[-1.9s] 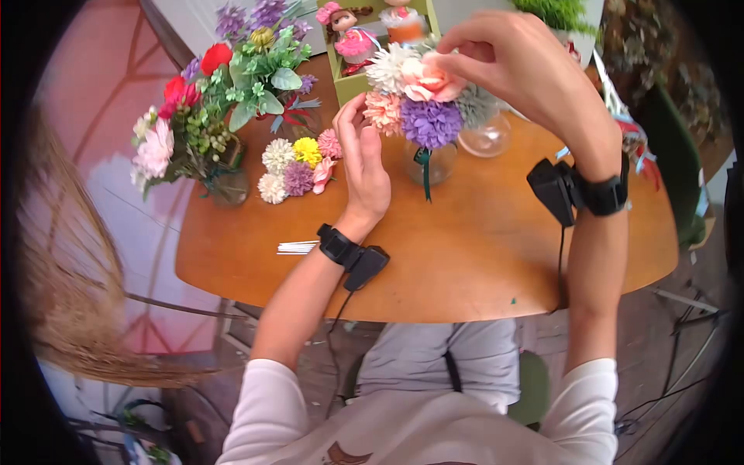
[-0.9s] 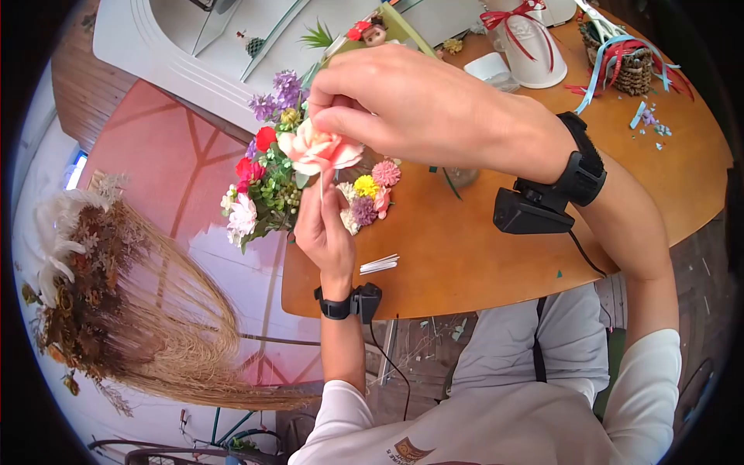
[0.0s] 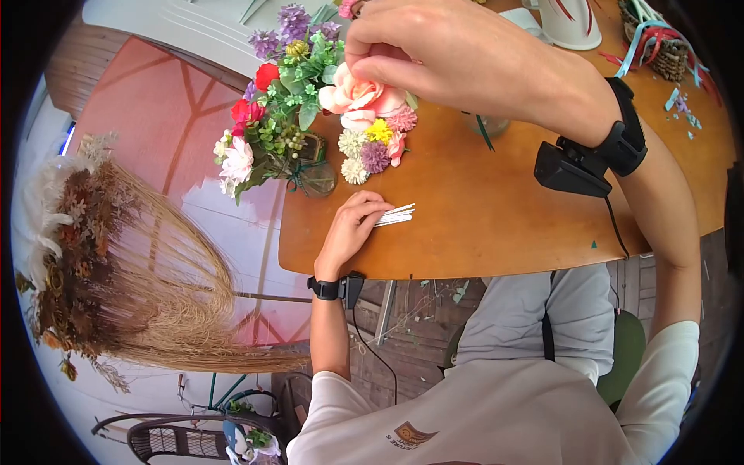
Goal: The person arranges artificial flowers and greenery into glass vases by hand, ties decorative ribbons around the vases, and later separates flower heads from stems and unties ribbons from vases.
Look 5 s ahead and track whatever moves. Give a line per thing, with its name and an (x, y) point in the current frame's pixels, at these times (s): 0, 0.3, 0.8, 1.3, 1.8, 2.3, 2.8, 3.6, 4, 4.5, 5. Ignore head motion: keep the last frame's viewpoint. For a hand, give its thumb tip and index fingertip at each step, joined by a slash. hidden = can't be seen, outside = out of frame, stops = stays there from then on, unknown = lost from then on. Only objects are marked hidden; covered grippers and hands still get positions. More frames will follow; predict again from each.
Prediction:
peach rose: (360, 96) (372, 128) (384, 144) (369, 136) hidden hidden hidden (375, 136) stops
mint blue pompom flower: (490, 35) (490, 35) (490, 35) (490, 35) (483, 32) outside (421, 50) (390, 52) (395, 74) (394, 94) (397, 129)
white stem stick: hidden hidden hidden hidden hidden hidden hidden (403, 161) (403, 204) hidden hidden
left hand: (382, 214)/(389, 207) (382, 196)/(368, 158) (372, 156)/(364, 140) (375, 140)/(366, 123) (384, 137)/(379, 121) (386, 134)/(381, 116) (374, 130)/(373, 120) (385, 179)/(383, 174) (386, 209)/(388, 204) (392, 227)/(391, 218) (397, 196)/(377, 140)
right hand: (370, 59)/(399, 60) (381, 91)/(388, 88) (409, 105)/(413, 93) (456, 9)/(460, 9) (495, 33)/(496, 12) outside (433, 6)/(428, 18) (409, 10)/(413, 13) (414, 38)/(424, 37) (409, 51)/(415, 49) (404, 91)/(414, 88)

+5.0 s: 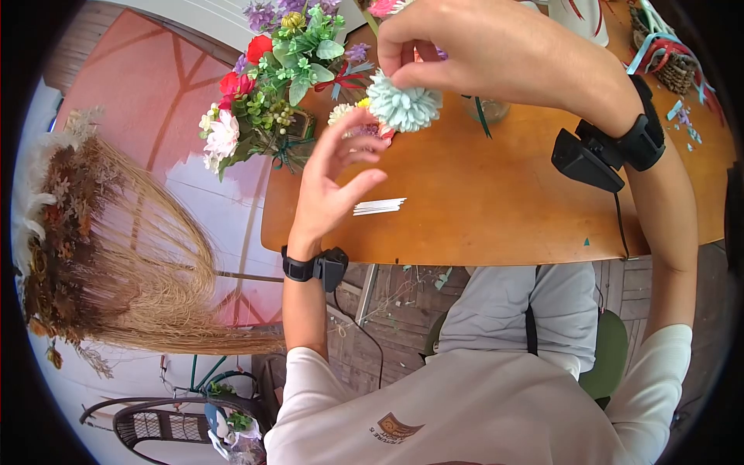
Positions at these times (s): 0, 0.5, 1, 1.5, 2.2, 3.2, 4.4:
mint blue pompom flower: (403, 100) (378, 97) (405, 104) stops
white pompom flower: (424, 5) (424, 5) (424, 5) (424, 5) outside outside (370, 100)
left hand: (389, 177)/(371, 118) (380, 104)/(372, 79) (406, 103)/(399, 86) (392, 64)/(381, 44) outside (364, 154)/(369, 147) (383, 142)/(342, 69)
right hand: (409, 65)/(419, 64) (441, 51)/(467, 51) (468, 23)/(486, 20) outside outside outside (394, 94)/(393, 75)

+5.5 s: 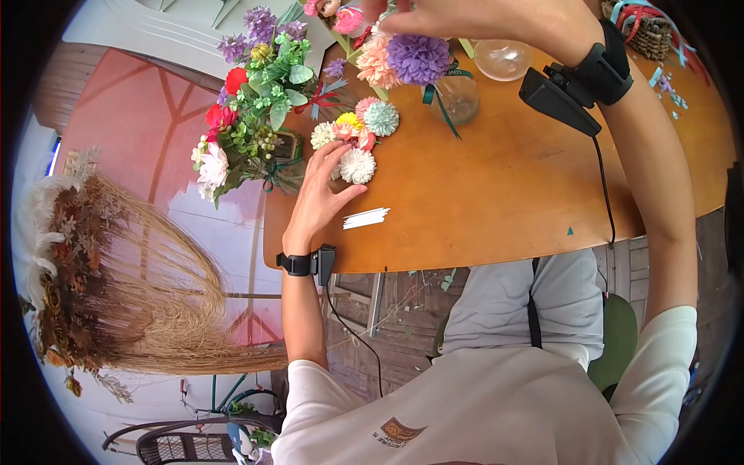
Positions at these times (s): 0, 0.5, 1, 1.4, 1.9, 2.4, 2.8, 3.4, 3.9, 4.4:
sage green pompom flower: hidden (389, 9) (356, 43) (320, 88) (322, 7) (324, 32) (329, 76) (324, 161) (333, 185) (325, 188)
white stem stick: hidden hidden hidden (339, 124) (356, 175) (372, 208) stops
left hand: (360, 187)/(350, 148) (360, 171)/(355, 142) unknown
right hand: (393, 13)/(393, 12) outside unknown

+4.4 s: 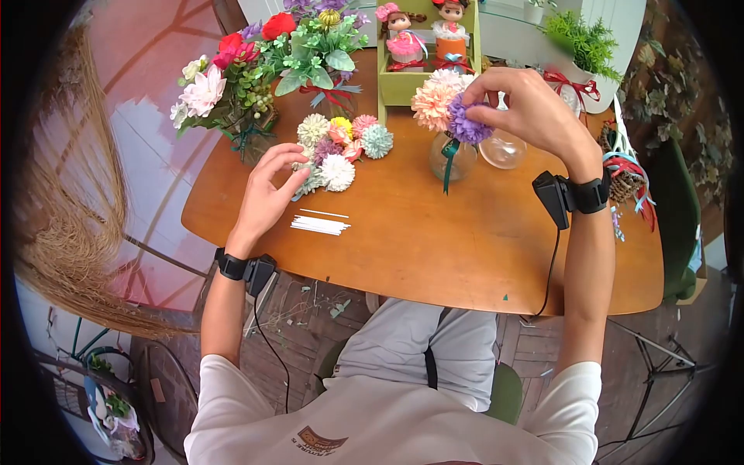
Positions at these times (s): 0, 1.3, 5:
purple pompom flower: (470, 119) (405, 134) hidden
left hand: (304, 173)/(305, 162) (364, 160)/(371, 157) unknown
right hand: (473, 109)/(476, 97) (433, 113)/(430, 105) unknown

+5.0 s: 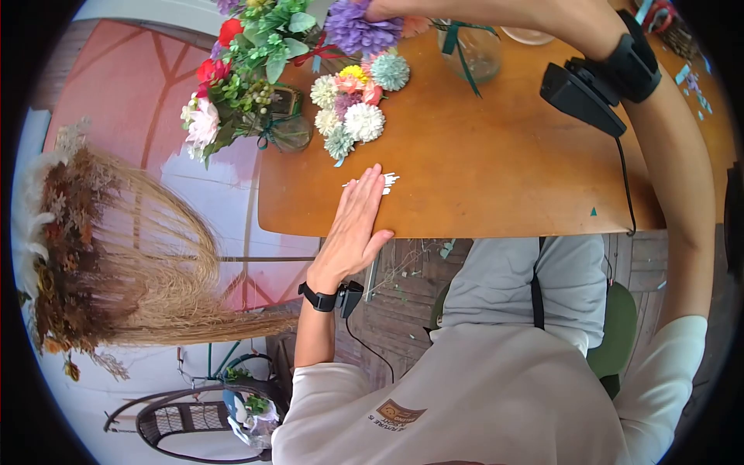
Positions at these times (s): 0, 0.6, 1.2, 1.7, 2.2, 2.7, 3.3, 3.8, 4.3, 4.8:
purple pompom flower: hidden (343, 97) (319, 120) stops
peach pompom flower: (414, 26) (414, 26) (414, 26) (399, 10) outside (335, 34) outside outside (385, 85) (325, 84)
white stem stick: hidden hidden hidden hidden hidden (345, 75) (372, 162) hidden hidden hidden

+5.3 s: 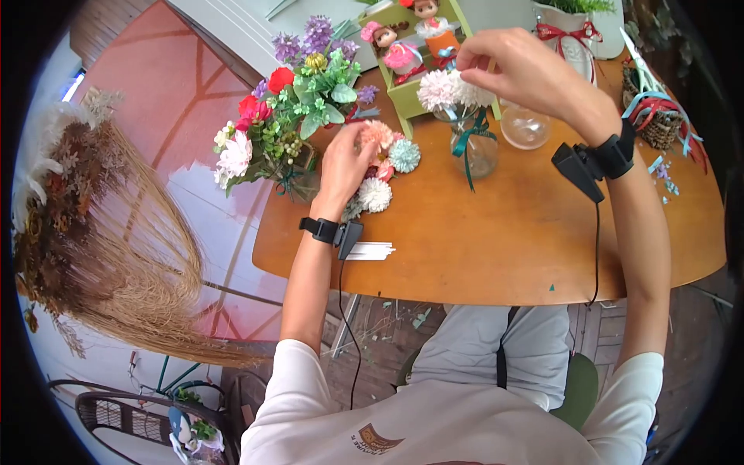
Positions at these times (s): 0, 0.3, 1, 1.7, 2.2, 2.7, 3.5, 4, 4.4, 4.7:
white pompom flower: (474, 90) (478, 77) (452, 58) (424, 105) (435, 82) (414, 105) (377, 164) (342, 161) stops
pale pink pompom flower: (439, 91) (439, 91) (439, 91) (439, 91) (439, 91) (439, 91) (439, 91) (439, 91) (437, 94) (422, 53)
white stem stick: hidden hidden hidden (409, 145) (374, 229) hidden hidden hidden hidden hidden
left hand: (373, 143)/(362, 129) (382, 146)/(371, 130) (387, 143)/(384, 121) (404, 165)/(412, 162) (366, 233)/(365, 227) (364, 247)/(367, 238) (391, 173)/(386, 153) (352, 168)/(342, 150) (349, 169)/(345, 155) (361, 163)/(360, 147)
right hand: (471, 73)/(474, 66) (469, 85)/(470, 59) (455, 58)/(451, 33) (432, 93)/(427, 78) (436, 63)/(443, 52) (424, 91)/(433, 78) (436, 144)/(440, 120) (453, 89)/(442, 58) (450, 93)/(450, 77) (449, 59)/(453, 51)

